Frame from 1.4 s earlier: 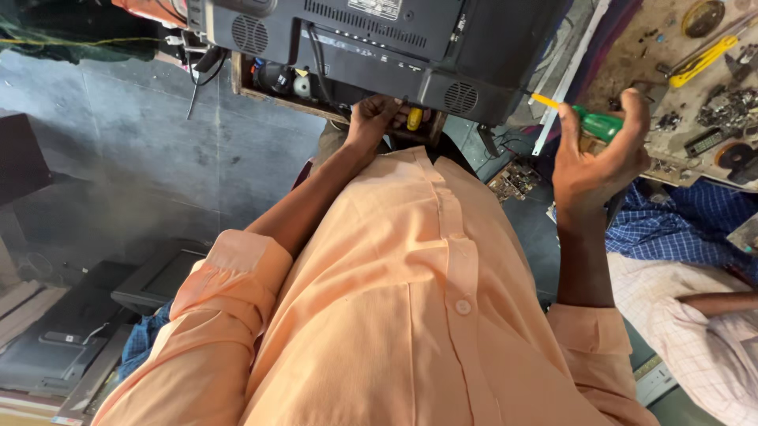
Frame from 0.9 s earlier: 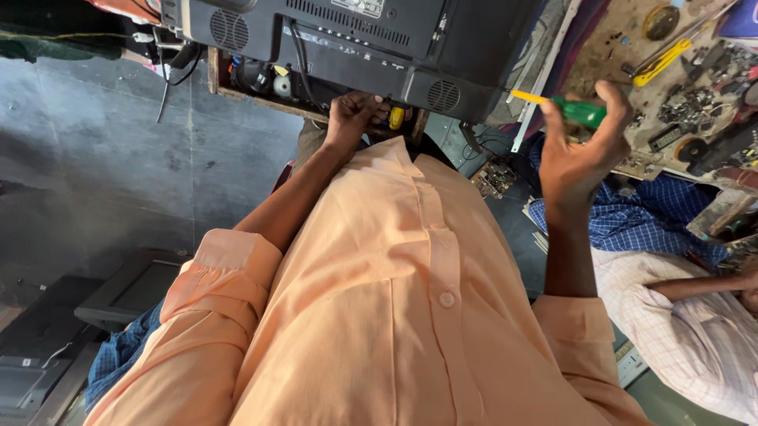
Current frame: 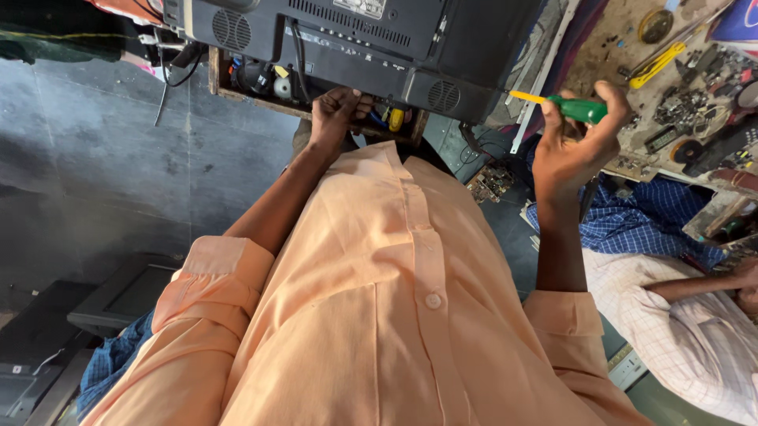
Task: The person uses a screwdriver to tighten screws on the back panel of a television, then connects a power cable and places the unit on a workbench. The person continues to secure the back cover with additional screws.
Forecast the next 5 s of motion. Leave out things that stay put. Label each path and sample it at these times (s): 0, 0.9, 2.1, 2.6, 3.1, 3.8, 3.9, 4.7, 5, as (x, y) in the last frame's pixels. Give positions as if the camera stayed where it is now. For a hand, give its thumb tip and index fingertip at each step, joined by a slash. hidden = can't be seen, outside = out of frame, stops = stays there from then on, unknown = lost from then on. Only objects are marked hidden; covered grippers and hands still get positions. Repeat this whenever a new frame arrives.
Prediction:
green-handled screwdriver with yellow shaft: (557, 104) (578, 91) outside outside outside outside outside outside outside
left hand: (358, 94)/(365, 101) (348, 111)/(359, 102) outside outside outside outside outside outside outside
right hand: (549, 91)/(605, 69) (578, 90)/(612, 86) outside outside outside outside outside outside outside

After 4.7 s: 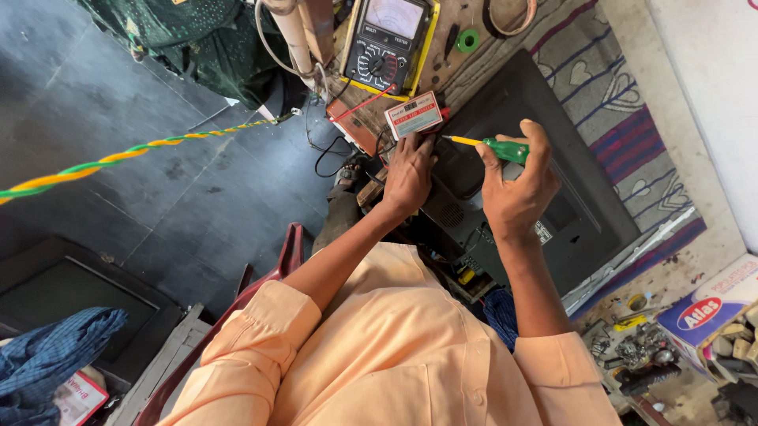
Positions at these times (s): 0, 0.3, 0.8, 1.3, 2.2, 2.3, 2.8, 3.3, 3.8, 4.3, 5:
green-handled screwdriver with yellow shaft: (489, 144) (485, 141) (483, 139) (482, 145) (482, 139) (485, 141) (485, 142) (503, 144) (693, 362) (675, 419) (679, 417)
left hand: (432, 159)/(432, 134) (436, 157)/(430, 124) (435, 153)/(430, 125) (441, 159)/(433, 124) (437, 159)/(435, 124) (437, 159)/(435, 123) (438, 161)/(434, 126) (456, 150)/(458, 132) (547, 191)/(566, 173) (688, 299)/(697, 300) (700, 289)/(715, 294)
right hand: (478, 142)/(518, 116) (479, 140)/(511, 122) (473, 133)/(511, 121) (472, 134)/(516, 119) (474, 138)/(499, 134) (472, 138)/(503, 134) (475, 142)/(497, 130) (489, 144)/(514, 131) (679, 363)/(716, 380) (666, 420)/outside (671, 418)/outside

